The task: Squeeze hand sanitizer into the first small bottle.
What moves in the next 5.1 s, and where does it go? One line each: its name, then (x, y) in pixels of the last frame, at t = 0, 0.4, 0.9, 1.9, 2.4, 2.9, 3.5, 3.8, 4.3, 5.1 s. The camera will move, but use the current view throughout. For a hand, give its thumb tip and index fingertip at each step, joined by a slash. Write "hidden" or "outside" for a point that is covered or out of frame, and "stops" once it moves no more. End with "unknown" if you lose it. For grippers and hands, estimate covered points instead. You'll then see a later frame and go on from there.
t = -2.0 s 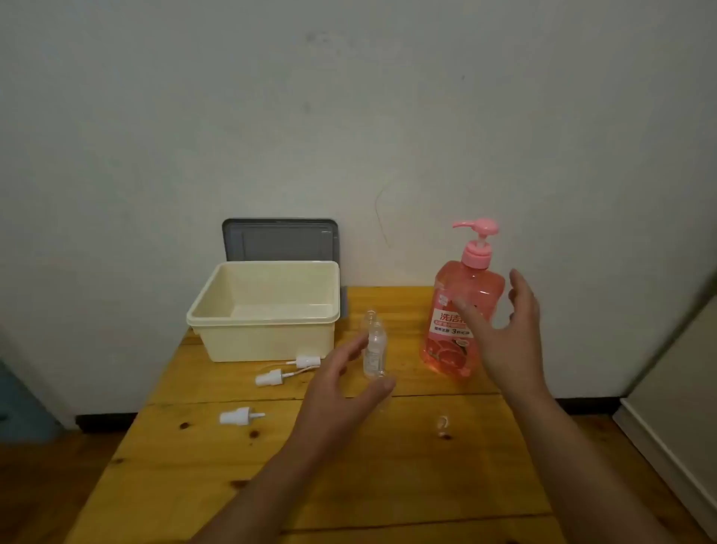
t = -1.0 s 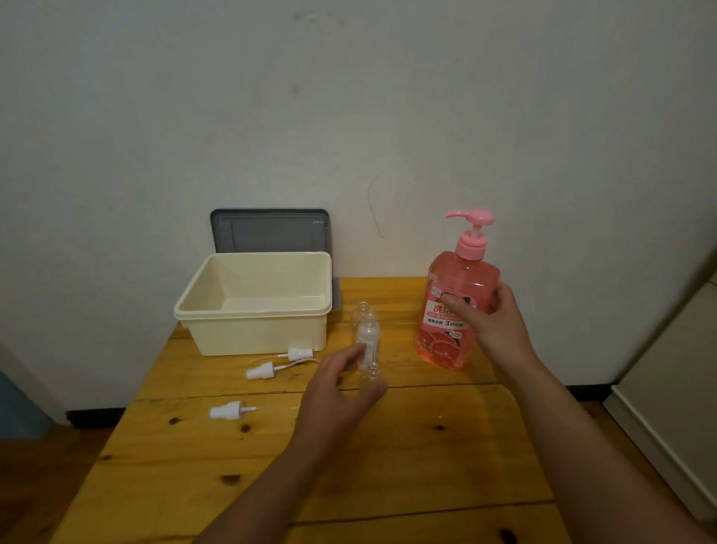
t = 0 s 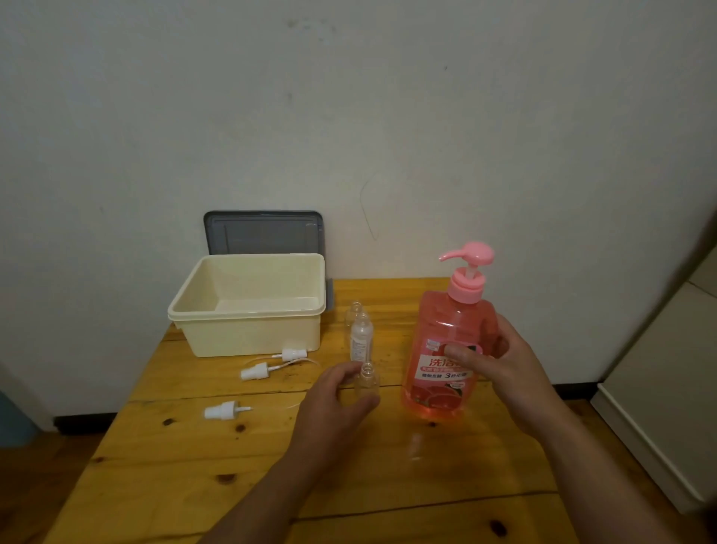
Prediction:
small clear rounded bottle: (366, 384) (367, 385) (375, 338) (419, 298) (421, 293) stops
left hand: (376, 392)/(361, 355) (374, 390)/(365, 359) (388, 346)/(376, 319) (433, 313)/(425, 278) (437, 305)/(424, 270) (433, 304)/(418, 267) (433, 306)/(418, 269) (431, 310)/(416, 272) stops
right hand: (449, 350)/(456, 309) (445, 363)/(453, 314) (519, 266)/(473, 259) (470, 235)/(436, 256) (466, 239)/(432, 253) (463, 238)/(431, 245) (466, 237)/(434, 241) stops

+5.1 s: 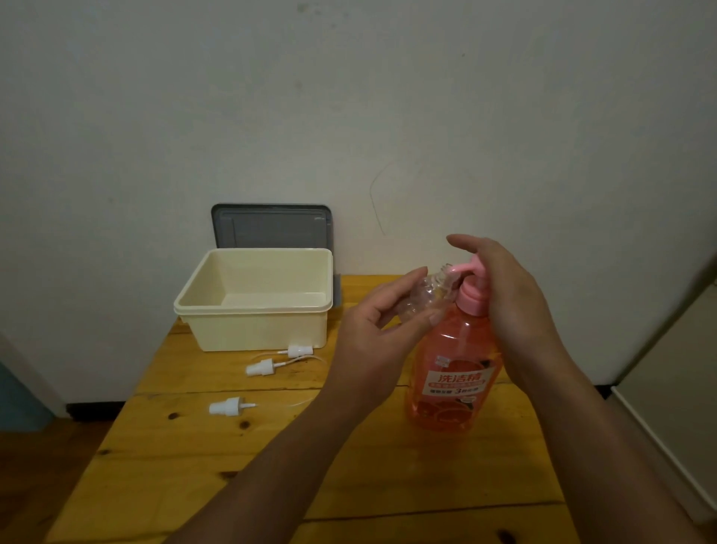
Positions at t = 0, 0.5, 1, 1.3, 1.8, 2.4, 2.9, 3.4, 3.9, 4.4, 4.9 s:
right hand: (481, 240)/(446, 233) (481, 241)/(443, 236) (480, 241)/(445, 231) (479, 239)/(447, 228) (482, 238)/(442, 254) (478, 246)/(442, 248) (476, 244)/(440, 253) (474, 243)/(441, 250) stops

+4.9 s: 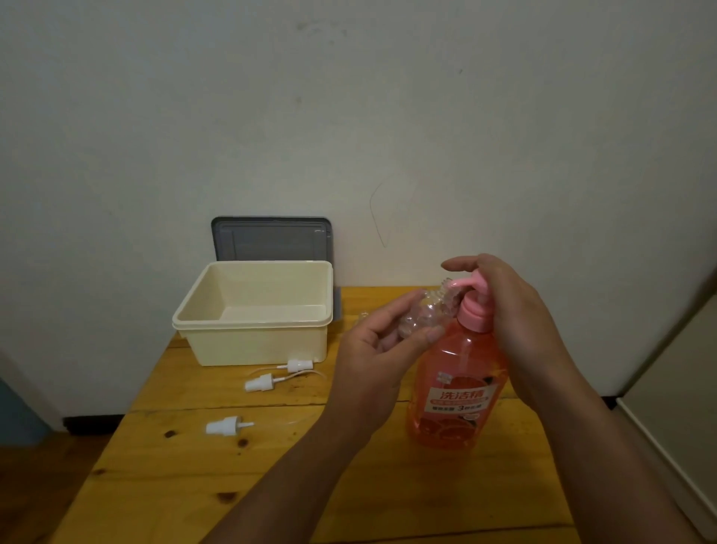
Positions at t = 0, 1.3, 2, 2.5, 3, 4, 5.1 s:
right hand: (479, 258)/(441, 262) (480, 254)/(440, 251) (481, 249)/(454, 241) (484, 250)/(460, 240) (481, 251)/(452, 259) (485, 256)/(464, 238) (480, 258)/(457, 241)

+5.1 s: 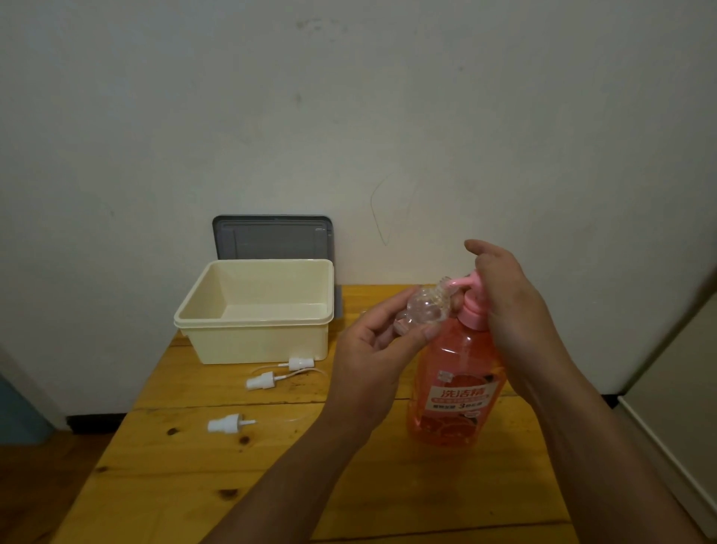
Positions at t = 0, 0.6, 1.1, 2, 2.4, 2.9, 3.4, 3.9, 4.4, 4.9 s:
right hand: (480, 256)/(458, 238) (480, 257)/(457, 239) (478, 248)/(456, 238) (478, 251)/(453, 244) (477, 253)/(455, 240) (478, 251)/(452, 244) (478, 253)/(449, 249) stops

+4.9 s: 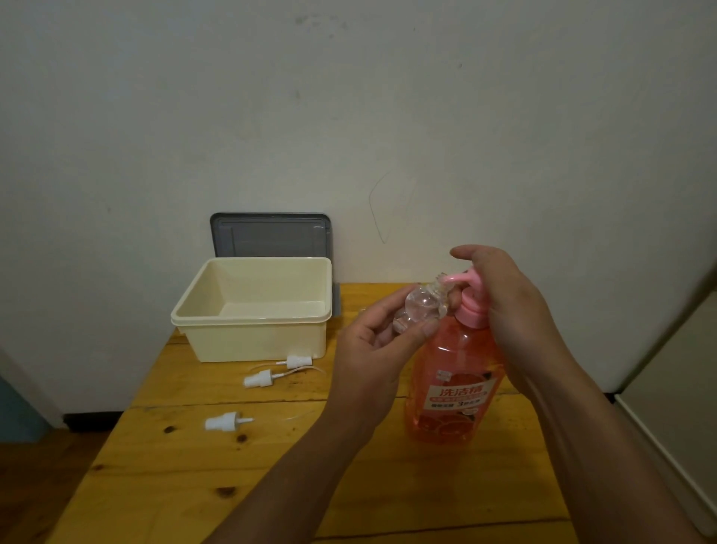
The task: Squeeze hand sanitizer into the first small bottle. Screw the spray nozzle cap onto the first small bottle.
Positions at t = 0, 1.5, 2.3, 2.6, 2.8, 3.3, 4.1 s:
small clear rounded bottle: (421, 305) (420, 304) (415, 302) (402, 301) (392, 302) (382, 304) (363, 311)
left hand: (429, 328)/(421, 287) (430, 325)/(418, 285) (426, 325)/(412, 289) (413, 322)/(399, 286) (402, 321)/(389, 284) (393, 322)/(381, 286) (376, 330)/(361, 291)
right hand: (473, 253)/(444, 249) (470, 252)/(444, 249) (480, 236)/(443, 254) (459, 246)/(445, 257) (456, 255)/(451, 246) (471, 236)/(467, 223) (483, 208)/(475, 191)

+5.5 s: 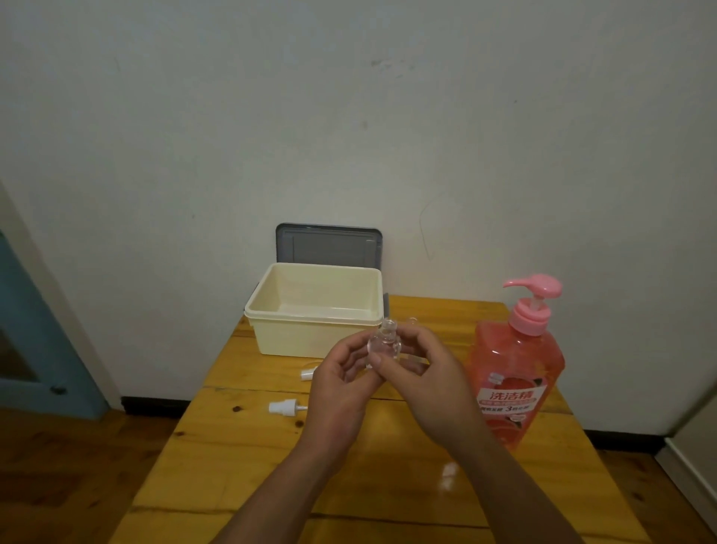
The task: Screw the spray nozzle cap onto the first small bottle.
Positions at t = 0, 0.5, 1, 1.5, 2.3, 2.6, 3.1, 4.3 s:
small clear rounded bottle: (383, 345) (382, 355) (389, 358) (395, 358) (397, 362) (398, 362) (393, 368) (391, 368)
white spray nozzle cap: (350, 360) (350, 360) (350, 360) (350, 360) (357, 366) (360, 367) (364, 315) (395, 318)
left hand: (390, 359)/(382, 333) (382, 377)/(373, 344) (316, 376)/(315, 351) (346, 360)/(340, 352) (358, 360)/(353, 345) (362, 360)/(363, 350) (367, 322)/(364, 306) (392, 333)/(394, 313)
right hand: (372, 355)/(379, 327) (372, 360)/(376, 342) (379, 361)/(384, 344) (386, 361)/(393, 344) (387, 366)/(394, 347) (388, 368)/(394, 349) (384, 374)/(389, 356) (378, 369)/(386, 354)

